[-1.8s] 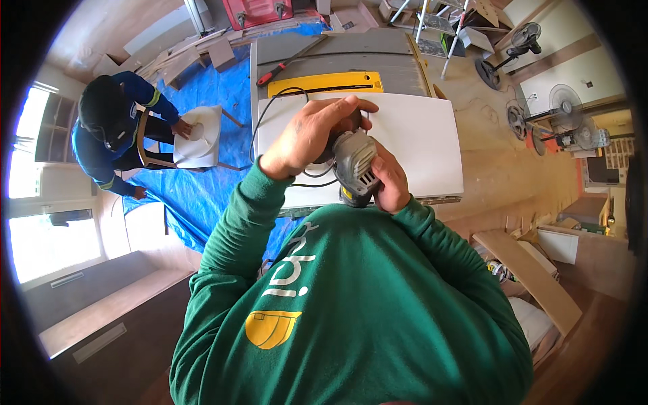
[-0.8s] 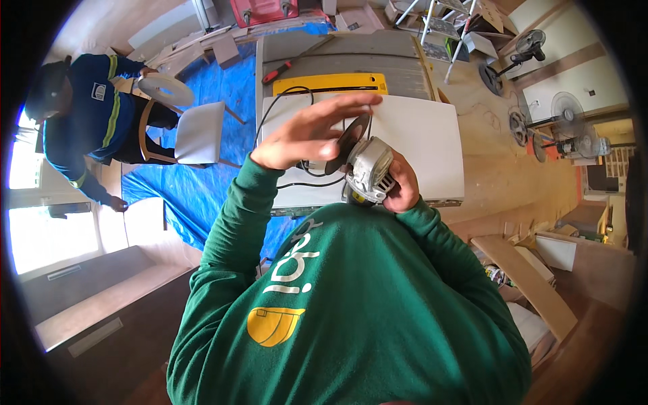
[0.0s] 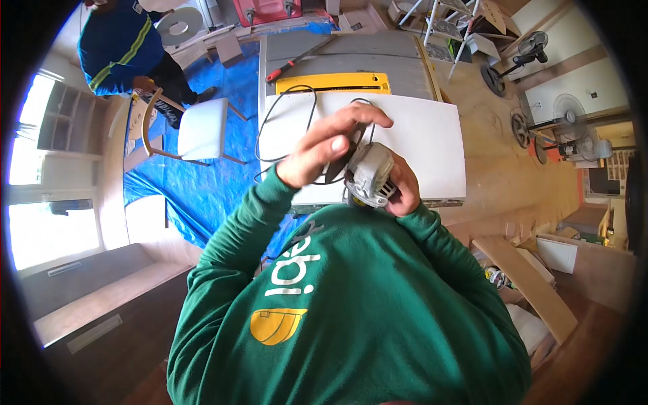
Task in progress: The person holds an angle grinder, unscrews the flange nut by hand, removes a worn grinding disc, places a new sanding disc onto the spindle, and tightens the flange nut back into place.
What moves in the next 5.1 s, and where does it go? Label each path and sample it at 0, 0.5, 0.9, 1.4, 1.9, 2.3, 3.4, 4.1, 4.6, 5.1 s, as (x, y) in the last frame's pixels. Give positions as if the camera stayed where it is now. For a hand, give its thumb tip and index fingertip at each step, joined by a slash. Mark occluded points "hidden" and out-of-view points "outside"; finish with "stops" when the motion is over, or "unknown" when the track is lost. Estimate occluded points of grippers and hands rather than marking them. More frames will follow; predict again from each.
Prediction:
angle grinder: (370, 178) (379, 198) (363, 204) (381, 166) (391, 165) stops
worn dark grinding disc: (343, 157) (360, 184) (361, 181) (363, 134) (380, 124) (383, 125) (380, 129) (378, 129) stops
left hand: (348, 145)/(385, 124) (344, 216)/(387, 156) (339, 155)/(377, 153) (363, 130)/(369, 101) (372, 131)/(377, 94) (373, 120)/(385, 97) (373, 128)/(378, 114) (375, 117)/(377, 132) (370, 126)/(380, 116) (373, 109)/(374, 135)
right hand: (394, 164)/(360, 151) (407, 195)/(363, 174) (382, 211)/(357, 184) (416, 138)/(378, 126) (425, 134)/(390, 122) (431, 134)/(385, 126) (430, 135)/(384, 126) stops

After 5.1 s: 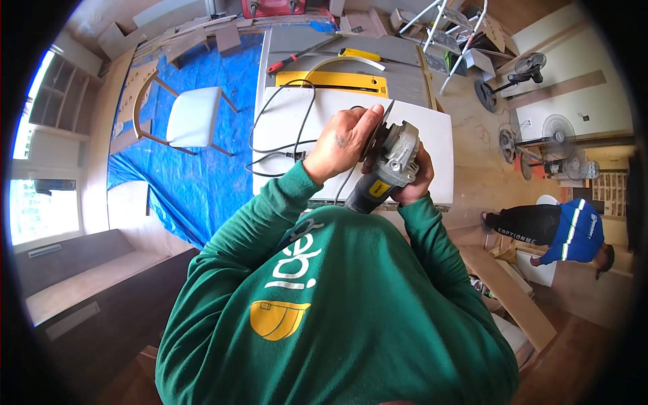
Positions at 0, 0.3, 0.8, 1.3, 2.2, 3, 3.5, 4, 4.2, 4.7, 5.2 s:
angle grinder: (388, 170) (388, 169) (387, 169) (385, 168) (460, 180) (469, 198) (458, 194) (427, 186) (416, 178) (420, 181) (414, 183)
worn dark grinding disc: (378, 130) (389, 124) (383, 127) (363, 108) (310, 132) (344, 131) stops
yellow-backed flap sanding disc: (348, 152) (348, 152) (348, 152) (348, 152) (348, 152) (365, 144) (392, 140) (468, 131) (562, 170) (566, 187) (598, 215)
metal flange nut: (370, 123) (368, 120) (365, 116) (353, 96) (313, 114) hidden hidden hidden hidden hidden hidden
left hand: (379, 109)/(375, 135) (372, 118)/(378, 124) (368, 121)/(371, 121) (342, 84)/(363, 102) (315, 120)/(312, 110) (362, 173)/(346, 160) (355, 152)/(344, 148) (368, 115)/(360, 116) (395, 127)/(387, 120) (401, 138)/(395, 132) (405, 153)/(405, 142)
right hand: (425, 144)/(385, 132) (423, 144)/(384, 132) (422, 144)/(386, 132) (420, 143)/(381, 130) (502, 173)/(474, 150) (508, 195)/(485, 170) (498, 183)/(472, 164) (468, 174)/(431, 152) (456, 164)/(425, 133) (459, 167)/(426, 140) (455, 166)/(423, 133)

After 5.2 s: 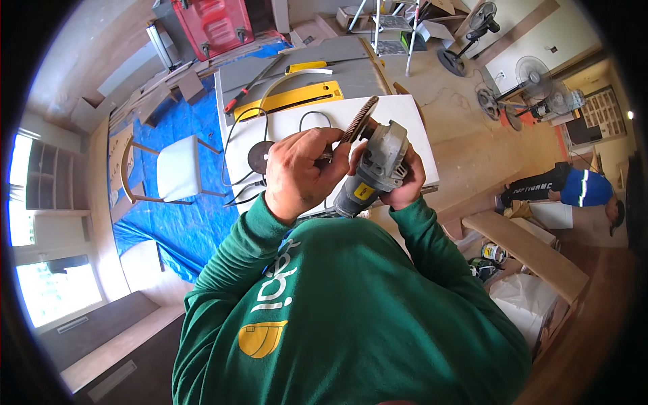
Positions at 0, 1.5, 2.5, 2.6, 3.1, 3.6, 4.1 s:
angle grinder: (374, 173) (388, 172) (410, 186) (412, 189) (412, 189) (413, 189) (403, 174)
yellow-backed flap sanding disc: (357, 124) (373, 126) (411, 148) (416, 150) (419, 144) (420, 144) (397, 132)
metal flange nut: hidden hidden (402, 146) (408, 146) (412, 138) (417, 137) hidden
left hand: (344, 148)/(339, 139) (350, 120)/(375, 120) (401, 165)/(403, 132) (405, 166)/(405, 134) (409, 162)/(413, 128) (408, 155)/(420, 130) (389, 136)/(394, 119)
right hand: (409, 143)/(368, 122) (430, 148)/(378, 126) (399, 154)/(389, 121) (384, 162)/(390, 120) (383, 149)/(386, 121) (381, 158)/(384, 121) (452, 151)/(392, 109)

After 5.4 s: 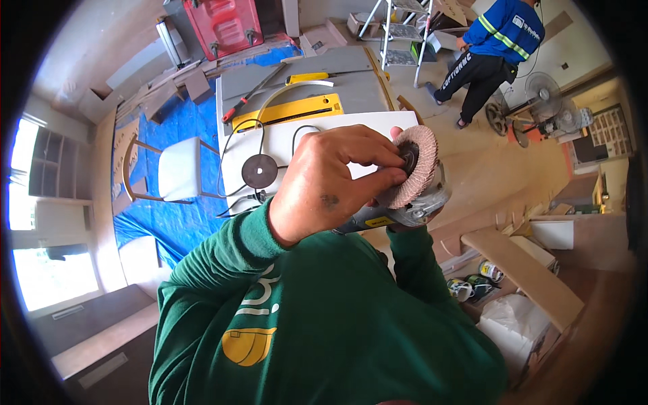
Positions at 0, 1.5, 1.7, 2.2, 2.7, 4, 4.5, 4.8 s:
angle grinder: (403, 209) (395, 216) (393, 216) (383, 211) (378, 213) (382, 217) (380, 217) (376, 217)
yellow-backed flap sanding disc: (412, 167) (398, 179) (388, 180) (373, 181) (366, 169) (365, 175) (371, 176) (363, 177)
metal flange nut: (407, 160) (400, 178) hidden hidden hidden hidden hidden hidden
left hand: (389, 178)/(396, 166) (389, 192)/(400, 152) (378, 196)/(386, 166) (363, 197)/(377, 184) (362, 181)/(360, 152) (360, 182)/(365, 161) (369, 194)/(369, 170) (361, 195)/(364, 172)
right hand: (427, 174)/(390, 135) (449, 197)/(386, 137) (449, 202)/(383, 139) (420, 194)/(376, 146) (423, 191)/(369, 141) (430, 202)/(373, 140) (428, 199)/(371, 139) (427, 200)/(366, 142)

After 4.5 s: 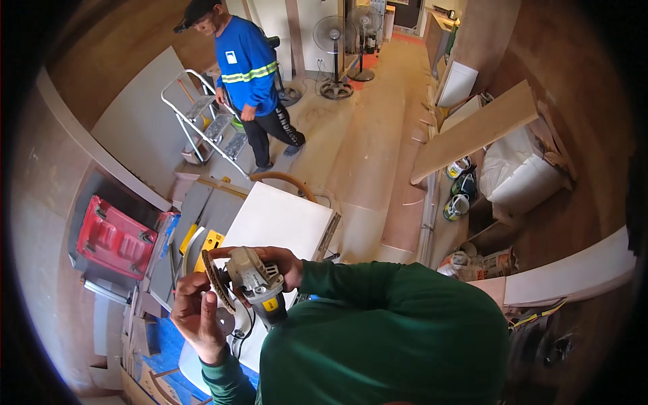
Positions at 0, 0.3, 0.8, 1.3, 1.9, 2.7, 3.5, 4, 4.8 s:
angle grinder: (259, 287) (258, 289) (258, 289) (254, 289) (249, 288) (244, 286) (251, 286) (273, 268) (245, 316)
yellow-backed flap sanding disc: (218, 280) (217, 285) (217, 285) (211, 280) (211, 275) (199, 267) (206, 267) (227, 259) (206, 302)
left hand: (214, 294)/(209, 281) (218, 296)/(210, 284) (220, 299)/(211, 284) (209, 293)/(209, 277) (209, 287)/(204, 272) (198, 289)/(197, 267) (221, 289)/(200, 273) (239, 296)/(211, 286) (213, 304)/(211, 312)
right hand: (259, 250)/(213, 256) (258, 252)/(214, 259) (257, 256)/(214, 264) (250, 256)/(227, 272) (248, 250)/(213, 269) (234, 240)/(208, 263) (250, 240)/(211, 251) (277, 226)/(229, 240) (250, 319)/(216, 270)

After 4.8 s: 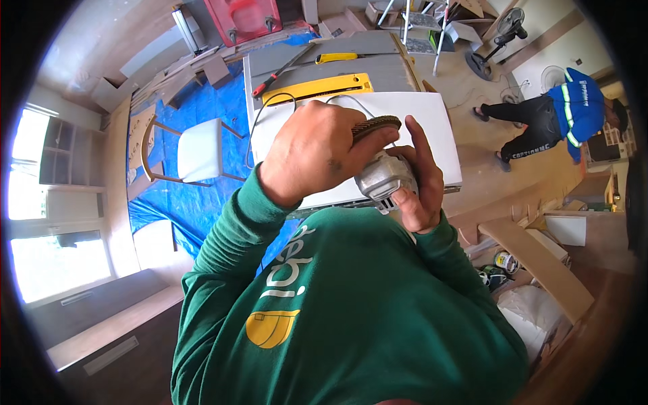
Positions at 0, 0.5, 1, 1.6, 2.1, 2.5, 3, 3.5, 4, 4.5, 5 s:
angle grinder: (387, 182) (385, 190) (383, 189) (380, 197) (380, 180) (369, 182) (367, 210) (373, 200) (383, 205) (381, 214) (384, 222)
yellow-backed flap sanding disc: (373, 129) (363, 144) (371, 144) (358, 160) (358, 137) (349, 151) (348, 177) (354, 165) (359, 175) (360, 185) (364, 195)
left hand: (385, 140)/(357, 140) (372, 150)/(358, 144) (382, 154)/(367, 149) (360, 164)/(369, 151) (358, 133)/(367, 130) (366, 119)/(365, 149) (351, 196)/(385, 162) (344, 166)/(359, 134) (318, 184)/(339, 153) (348, 225)/(357, 187) (358, 237)/(354, 202)
right hand: (396, 193)/(409, 118) (406, 195)/(404, 127) (395, 205)/(402, 130) (392, 214)/(402, 136) (398, 186)/(396, 125) (377, 196)/(378, 131) (376, 225)/(362, 161) (389, 212)/(381, 139) (399, 217)/(398, 142) (399, 232)/(399, 149) (403, 239)/(406, 153)

